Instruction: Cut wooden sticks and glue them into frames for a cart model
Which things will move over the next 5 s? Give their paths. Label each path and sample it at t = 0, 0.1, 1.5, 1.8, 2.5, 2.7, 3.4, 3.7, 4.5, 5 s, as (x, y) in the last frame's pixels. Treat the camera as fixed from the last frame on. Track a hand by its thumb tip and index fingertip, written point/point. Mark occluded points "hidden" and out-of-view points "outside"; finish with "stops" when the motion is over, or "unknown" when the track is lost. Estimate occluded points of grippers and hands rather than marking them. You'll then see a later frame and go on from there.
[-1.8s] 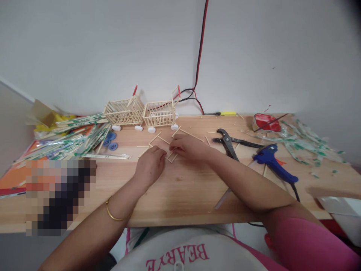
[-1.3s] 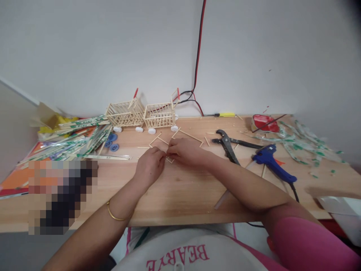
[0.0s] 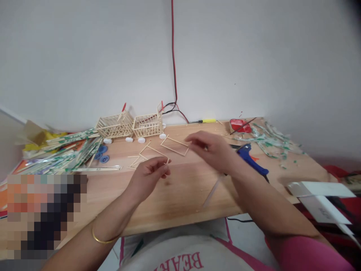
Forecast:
black cutting pliers: (210, 146) (210, 146) (175, 147) (183, 148) (186, 163) (187, 163) (186, 164) (187, 164) (188, 165) (191, 166)
short wooden stick: (168, 163) (172, 162) hidden (178, 153) (170, 159) (170, 159) (170, 160) hidden hidden hidden
left hand: (169, 166)/(170, 164) (173, 166)/(174, 164) (175, 153)/(175, 154) (177, 158)/(178, 158) (172, 160)/(176, 164) (172, 161)/(177, 164) (172, 162)/(175, 169) stops
right hand: (193, 146)/(187, 141) (209, 142)/(209, 141) (181, 182)/(177, 150) (190, 175)/(181, 148) (207, 179)/(191, 156) (208, 179)/(192, 157) (207, 180)/(192, 158) (208, 180)/(193, 166) (209, 180)/(198, 171) (213, 181)/(198, 164)

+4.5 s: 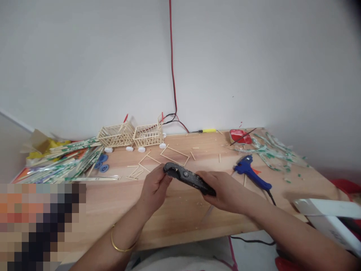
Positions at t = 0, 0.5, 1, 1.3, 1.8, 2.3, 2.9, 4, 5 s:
black cutting pliers: (187, 176) (190, 177) (189, 177) (189, 177) (198, 161) (190, 176) (183, 175) (179, 182) (184, 183)
short wooden stick: hidden hidden hidden hidden (150, 162) hidden hidden hidden (125, 192)
short wooden stick: hidden hidden hidden hidden hidden hidden (154, 176) (161, 178) (166, 180)
left hand: (171, 175)/(175, 178) (172, 174)/(175, 180) (172, 175)/(177, 179) (172, 174)/(177, 176) (150, 167)/(154, 164) (134, 184)/(136, 184) (153, 177)/(152, 175) (162, 182)/(166, 178) (164, 181)/(171, 177)
right hand: (208, 193)/(197, 184) (212, 195)/(197, 176) (210, 194)/(197, 178) (210, 194)/(202, 188) (207, 180)/(200, 167) (204, 193)/(193, 178) (199, 194)/(189, 173) (199, 198)/(188, 182) (203, 198)/(193, 184)

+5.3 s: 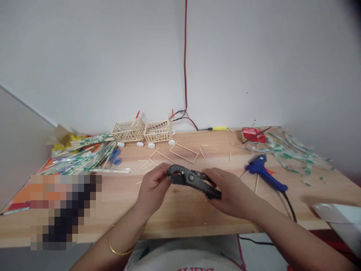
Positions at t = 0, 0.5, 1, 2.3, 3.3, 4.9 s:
black cutting pliers: (192, 179) (194, 173) (195, 178) (188, 182) (189, 183) (203, 178)
short wooden stick: (175, 175) (168, 181) hidden hidden hidden hidden
left hand: (174, 175)/(182, 173) (172, 182)/(175, 186) (148, 177)/(150, 178) (173, 179)/(177, 178) (169, 181)/(178, 179) (145, 182)/(148, 183)
right hand: (212, 194)/(201, 181) (210, 191)/(201, 180) (212, 193)/(201, 180) (208, 196)/(197, 178) (206, 196)/(192, 178) (213, 194)/(207, 182)

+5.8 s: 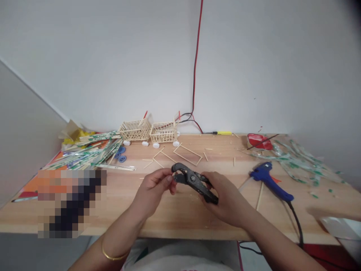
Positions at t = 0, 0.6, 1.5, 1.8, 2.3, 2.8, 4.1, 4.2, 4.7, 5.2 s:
black cutting pliers: (193, 180) (194, 183) (193, 183) (197, 182) (197, 184) (197, 185) (199, 185) (201, 182) (192, 187) (193, 188)
short wooden stick: (175, 174) (179, 176) (177, 178) (180, 174) (182, 177) (177, 180) hidden hidden hidden hidden
short wooden stick: hidden hidden hidden hidden hidden hidden hidden (155, 167) (174, 179) (173, 180)
left hand: (175, 177)/(179, 176) (180, 179)/(183, 184) (180, 179)/(184, 185) (181, 178)/(185, 184) (182, 178)/(186, 187) (180, 179)/(185, 187) (149, 170)/(149, 173) (154, 170)/(156, 171) (174, 180)/(178, 177) (174, 182)/(180, 179)
right hand: (208, 196)/(201, 180) (212, 201)/(199, 182) (209, 199)/(209, 194) (208, 198)/(209, 195) (213, 199)/(207, 187) (213, 199)/(212, 194) (216, 200)/(208, 190) (212, 198)/(205, 184) (205, 206)/(198, 192) (206, 207)/(203, 198)

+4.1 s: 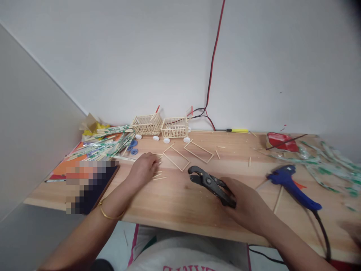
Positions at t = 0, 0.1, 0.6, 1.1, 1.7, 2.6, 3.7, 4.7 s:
black cutting pliers: (210, 183) (212, 180) (202, 185) (203, 186) (204, 186) (206, 188) (210, 186) (205, 182)
short wooden stick: hidden (165, 162) (185, 175) (183, 176) (185, 177) (188, 178) hidden hidden
left hand: (159, 165)/(159, 167) (164, 164)/(166, 166) (185, 176)/(189, 173) (185, 178)/(191, 175) (182, 177)/(191, 174) (186, 179)/(194, 176) (156, 163)/(156, 167) (191, 175)/(192, 178)
right hand: (227, 201)/(219, 189) (223, 198)/(216, 183) (216, 205)/(209, 190) (217, 206)/(213, 197) (214, 205)/(215, 197) (214, 207)/(215, 200) (224, 205)/(223, 202) (219, 203)/(210, 185)

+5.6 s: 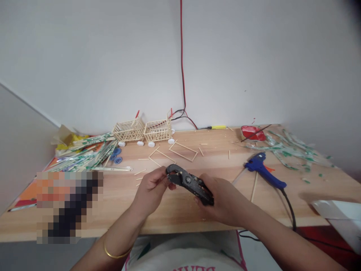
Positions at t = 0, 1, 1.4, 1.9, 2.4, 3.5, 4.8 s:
black cutting pliers: (189, 181) (189, 178) (190, 178) (191, 180) (191, 181) (202, 170) (190, 180)
right hand: (202, 199)/(204, 194) (201, 192)/(201, 185) (202, 192)/(203, 185) (204, 193)/(203, 186) (206, 196)/(205, 189) (209, 187)/(214, 187) (202, 195)/(195, 182)

